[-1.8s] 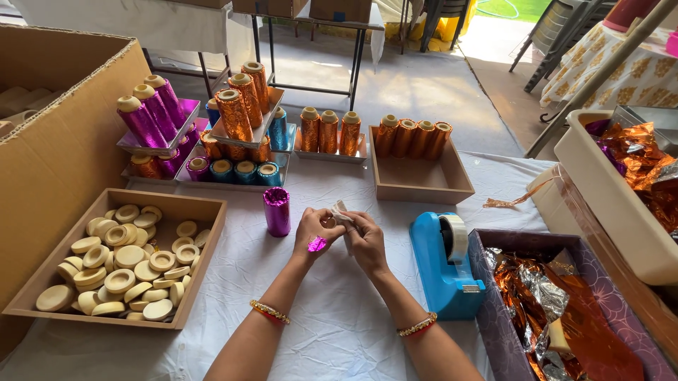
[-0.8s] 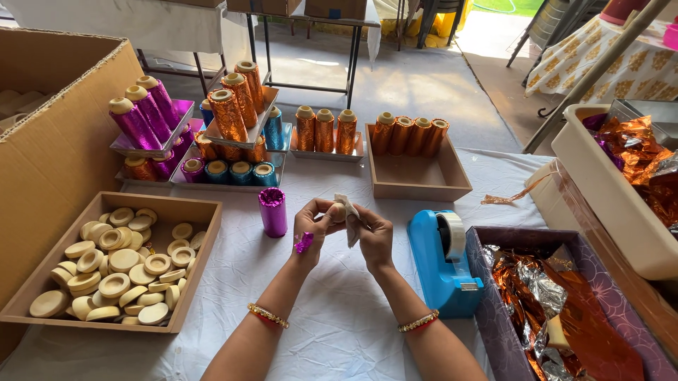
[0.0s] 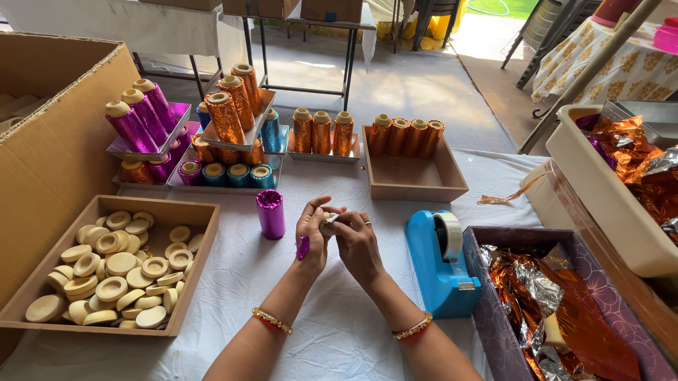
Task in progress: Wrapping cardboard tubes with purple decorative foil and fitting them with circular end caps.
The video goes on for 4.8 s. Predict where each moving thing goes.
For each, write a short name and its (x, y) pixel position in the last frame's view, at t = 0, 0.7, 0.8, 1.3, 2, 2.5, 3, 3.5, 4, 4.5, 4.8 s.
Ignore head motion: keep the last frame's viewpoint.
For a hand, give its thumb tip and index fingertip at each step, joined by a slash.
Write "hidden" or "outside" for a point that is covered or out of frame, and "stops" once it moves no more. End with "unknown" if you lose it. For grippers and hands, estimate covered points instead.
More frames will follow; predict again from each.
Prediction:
small white cloth: (332, 219) (337, 245) (334, 225) (336, 242) (334, 222) (338, 222) (336, 222) (336, 250) (326, 276) stops
purple foil scrap: (303, 248) (299, 249) (301, 248) (299, 247) (299, 243) (293, 244) (298, 248) (302, 251) (318, 252) (339, 223) (397, 251)
left hand: (319, 209)/(329, 200) (319, 217)/(330, 192) (319, 211)/(342, 196) (319, 211)/(336, 187) (325, 213)/(331, 191) (322, 220)/(336, 187) (325, 213)/(331, 188) (321, 214)/(327, 193) (344, 227)/(346, 224) (345, 235)/(341, 233) (347, 238)/(349, 228)
right hand: (333, 231)/(326, 222) (332, 236)/(326, 228) (337, 233)/(332, 223) (332, 234)/(328, 223) (339, 232)/(330, 226) (340, 230)/(334, 227) (339, 231)/(331, 227) (330, 239)/(325, 229) (324, 250)/(319, 248) (346, 223)/(341, 219) (397, 255)/(398, 250)

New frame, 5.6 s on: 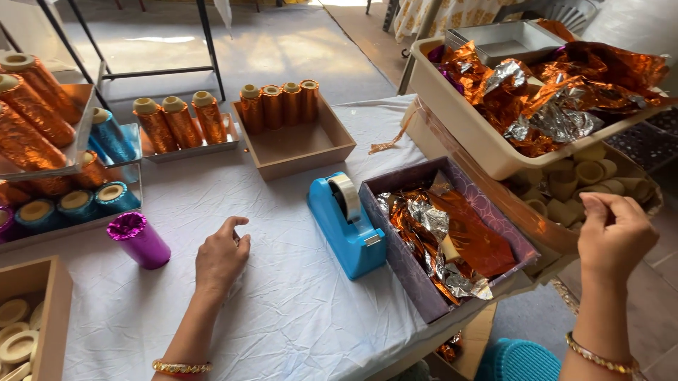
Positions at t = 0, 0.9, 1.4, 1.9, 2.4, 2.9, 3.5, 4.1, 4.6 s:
small white cloth: hidden hidden (222, 262) (215, 233) (218, 226) (216, 221) (244, 228) (250, 221) (246, 222)
left hand: (247, 237)/(245, 223) (240, 227)/(243, 219) (206, 210)/(220, 205) (204, 222)/(191, 193) (203, 216)/(214, 190) (206, 224)/(196, 191) (233, 212)/(229, 205) (237, 217)/(236, 200) (235, 218)/(235, 199)
right hand: (591, 206)/(587, 203) (595, 212)/(593, 211) (222, 264)/(208, 242) (216, 250)/(216, 243) (222, 237)/(216, 233) (227, 235)/(214, 222) (237, 220)/(234, 205) (247, 213)/(244, 200) (246, 214)/(244, 197)

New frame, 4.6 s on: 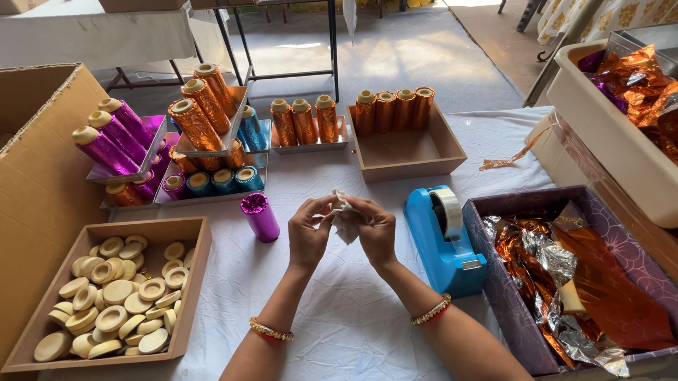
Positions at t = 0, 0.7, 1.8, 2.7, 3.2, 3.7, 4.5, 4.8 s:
round wooden end cap: hidden (336, 207) hidden (340, 205) (329, 200) (331, 201) (320, 216) hidden
small white cloth: (345, 219) (341, 223) (343, 224) (346, 217) (340, 211) (342, 224) (342, 217) (323, 220)
left hand: (337, 214)/(339, 196) (332, 212)/(334, 195) (331, 213)/(334, 199) (337, 206)/(337, 213) (324, 200)/(322, 205) (337, 211)/(332, 193) (306, 203)/(326, 193) (303, 204)/(322, 187)
right hand: (346, 212)/(347, 196) (340, 217)/(339, 201) (341, 218)/(339, 201) (348, 210)/(350, 195) (339, 220)/(336, 211) (346, 214)/(351, 205) (352, 211)/(347, 196) (325, 234)/(315, 219)

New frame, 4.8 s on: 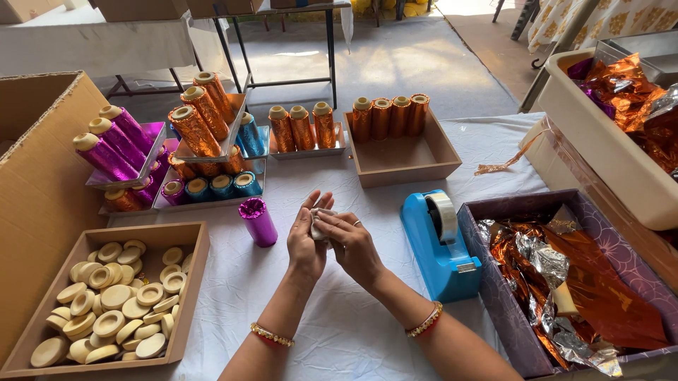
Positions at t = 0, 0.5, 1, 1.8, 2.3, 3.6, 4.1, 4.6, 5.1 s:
round wooden end cap: hidden hidden hidden (322, 231) hidden hidden (337, 210) stops
small white cloth: (320, 224) (326, 226) (323, 230) (330, 227) (328, 225) (334, 219) (347, 215) stops
left hand: (301, 209)/(319, 193) (316, 219)/(326, 194) (318, 218)/(332, 196) (315, 217)/(326, 195) (314, 213)/(336, 203) (335, 218)/(333, 202) (336, 216)/(332, 201) (340, 217)/(332, 199) (337, 215)/(334, 205)
right hand: (323, 238)/(312, 223) (326, 234)/(318, 219) (322, 240)/(317, 226) (332, 234)/(328, 219) (327, 239)/(324, 222) (345, 221)/(332, 202) (355, 217)/(351, 194) (345, 220)/(344, 198) (348, 219)/(345, 200)

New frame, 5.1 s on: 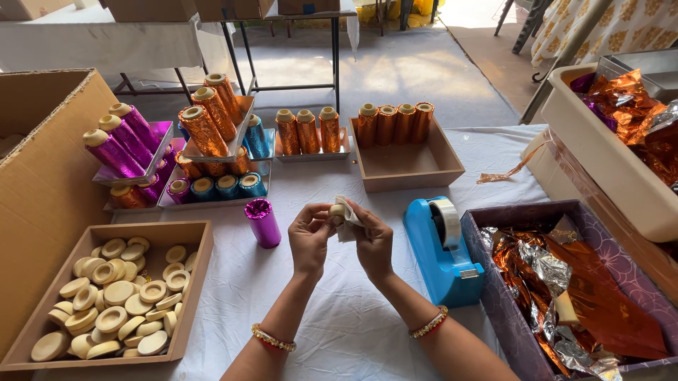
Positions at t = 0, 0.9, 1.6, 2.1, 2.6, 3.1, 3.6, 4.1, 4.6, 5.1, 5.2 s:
round wooden end cap: (337, 214) hidden hidden (339, 218) (327, 205) (337, 212) (341, 214) (291, 209) (258, 202) stops
small white cloth: (349, 221) (344, 220) (346, 216) (348, 215) (341, 238) stops
left hand: (338, 217)/(335, 208) (338, 222)/(337, 215) (344, 222)/(342, 213) (346, 222)/(344, 218) (326, 210)/(325, 204) (329, 213)/(333, 216) (332, 215)/(331, 213) (221, 190)/(237, 182) (241, 190)/(263, 181) (237, 192)/(266, 189) (237, 192)/(266, 190)
right hand: (348, 222)/(346, 203) (345, 222)/(335, 208) (348, 219)/(337, 205) (347, 219)/(347, 198) (338, 242)/(333, 219) (337, 226)/(339, 214) (335, 229)/(341, 204) (287, 221)/(288, 198) (259, 209)/(251, 197) stops

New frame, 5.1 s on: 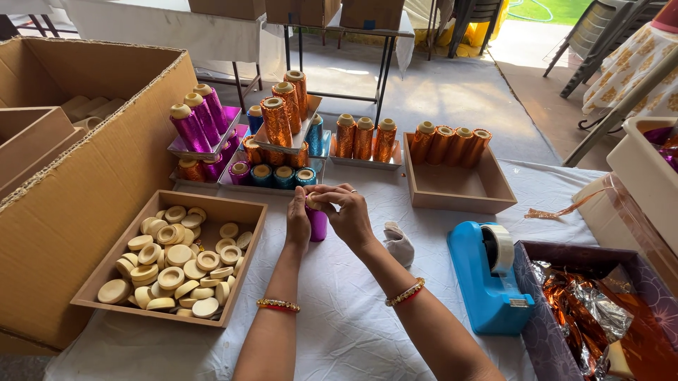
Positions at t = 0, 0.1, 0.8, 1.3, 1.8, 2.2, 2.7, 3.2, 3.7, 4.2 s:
purple foil-wrapped tube: (317, 222) (316, 223) (315, 224) (316, 222) (317, 227) (316, 228) (314, 221) (313, 223) (482, 123) (500, 160)
round wooden end cap: (314, 200) (314, 201) (313, 201) (314, 201) (315, 201) (313, 202) (315, 200) (312, 201) (500, 94) (509, 139)
left hand: (296, 187)/(322, 190) (296, 188)/(322, 190) (296, 189)/(319, 192) (296, 189)/(320, 186) (301, 189)/(322, 188) (297, 191)/(319, 190) (285, 187)/(311, 181) (287, 189)/(314, 183) (284, 193)/(308, 190) (293, 190)/(315, 193)
right hand: (313, 205)/(310, 198) (313, 203)/(311, 197) (313, 205)/(312, 199) (316, 222)/(314, 193) (317, 216)/(312, 195) (315, 216)/(310, 197) (309, 227)/(319, 189) (309, 222)/(315, 194) (481, 117)/(502, 84) (498, 156)/(513, 135)

